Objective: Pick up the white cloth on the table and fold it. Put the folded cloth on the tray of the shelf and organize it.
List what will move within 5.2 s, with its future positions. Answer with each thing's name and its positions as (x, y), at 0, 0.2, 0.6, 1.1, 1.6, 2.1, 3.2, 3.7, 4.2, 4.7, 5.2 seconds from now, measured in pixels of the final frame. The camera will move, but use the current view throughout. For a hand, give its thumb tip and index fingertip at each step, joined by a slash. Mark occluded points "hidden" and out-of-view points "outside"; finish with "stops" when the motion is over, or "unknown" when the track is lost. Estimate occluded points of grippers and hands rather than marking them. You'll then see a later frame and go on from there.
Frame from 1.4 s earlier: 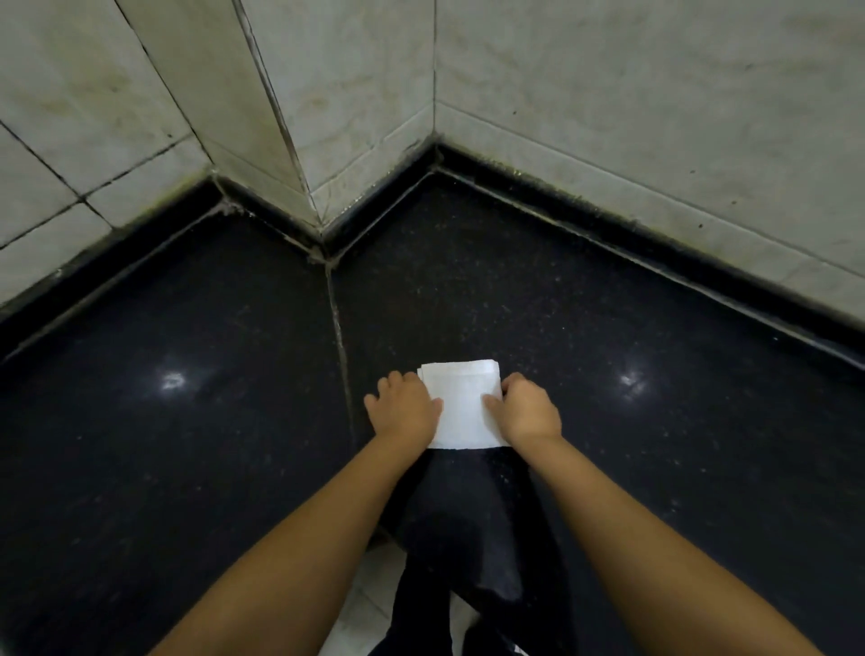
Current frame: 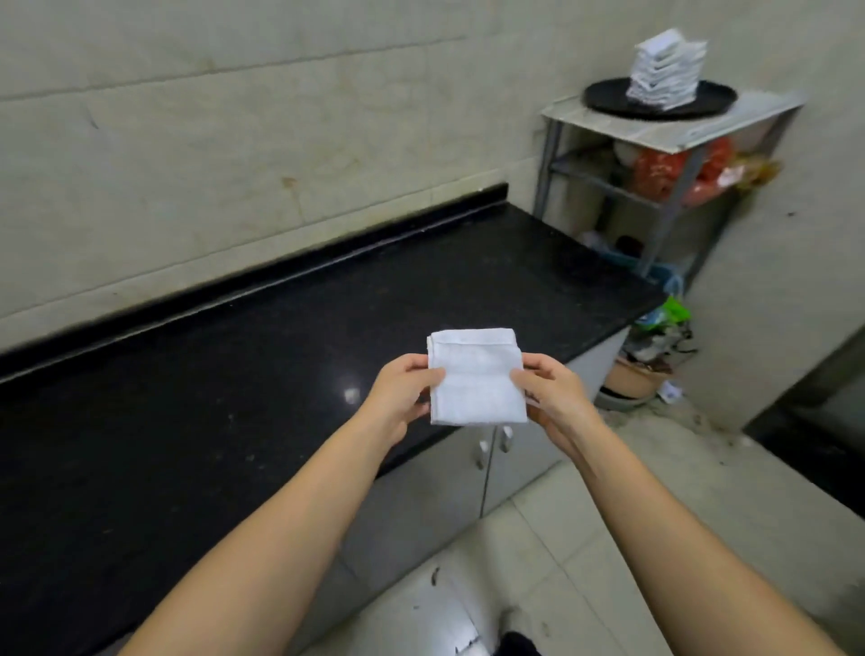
folded white cloth: (476, 376) (615, 352) (817, 281) (779, 93) (701, 5) (672, 48) (674, 52) (670, 53) (667, 55) (676, 55) (687, 56)
stack of folded white cloths: (666, 73) (666, 73) (666, 73) (666, 73) (666, 73) (666, 73) (683, 88) (678, 90) (677, 91) (667, 95) (667, 96)
left hand: (443, 376)/(446, 366) (580, 346)/(583, 339) (776, 275)/(781, 270) (756, 84)/(760, 81) (692, 7)/(693, 5) (668, 52)/(670, 49) (665, 56)/(671, 74) (665, 64)/(669, 80) (642, 55)/(638, 78) (652, 43)/(672, 65) (676, 40)/(687, 71)
right hand: (514, 376)/(507, 363) (652, 358)/(647, 346) (861, 279)/(852, 271) (807, 91)/(811, 79) outside (689, 45)/(683, 40) (697, 53)/(686, 65) (701, 55)/(676, 74) (715, 55)/(688, 74) (720, 63)/(725, 68) (724, 56)/(733, 64)

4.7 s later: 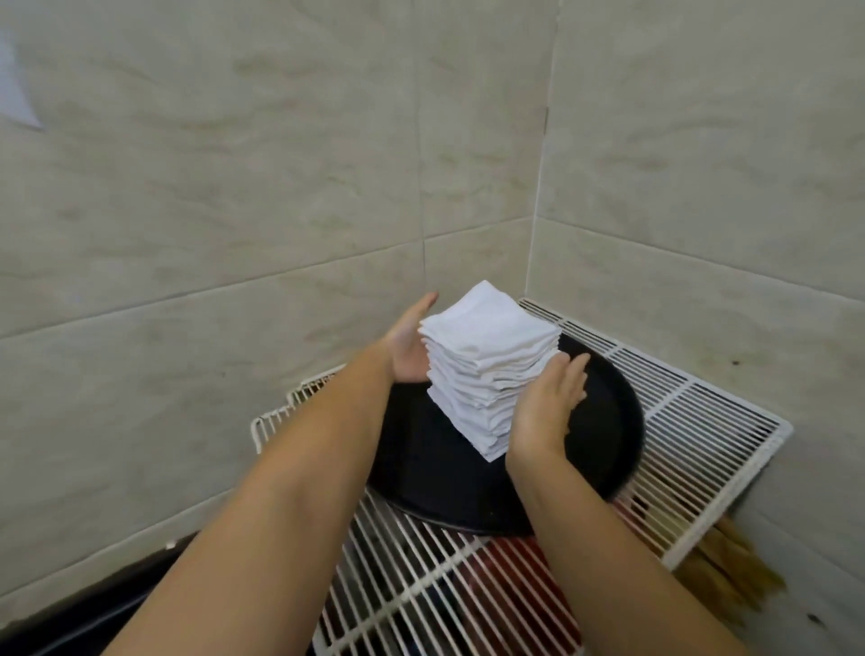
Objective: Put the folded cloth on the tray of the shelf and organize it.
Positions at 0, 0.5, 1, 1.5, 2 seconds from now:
folded white cloth: (487, 323) (504, 332) (504, 334) (486, 328) (471, 332)
left hand: (444, 297)/(485, 336) (479, 300)/(513, 355) (472, 307)/(504, 361) (387, 340)/(407, 367) (437, 333)/(468, 354)
right hand: (565, 359)/(585, 352) (564, 359)/(594, 359) (565, 375)/(588, 377) (596, 303)/(557, 314) (515, 314)/(478, 348)

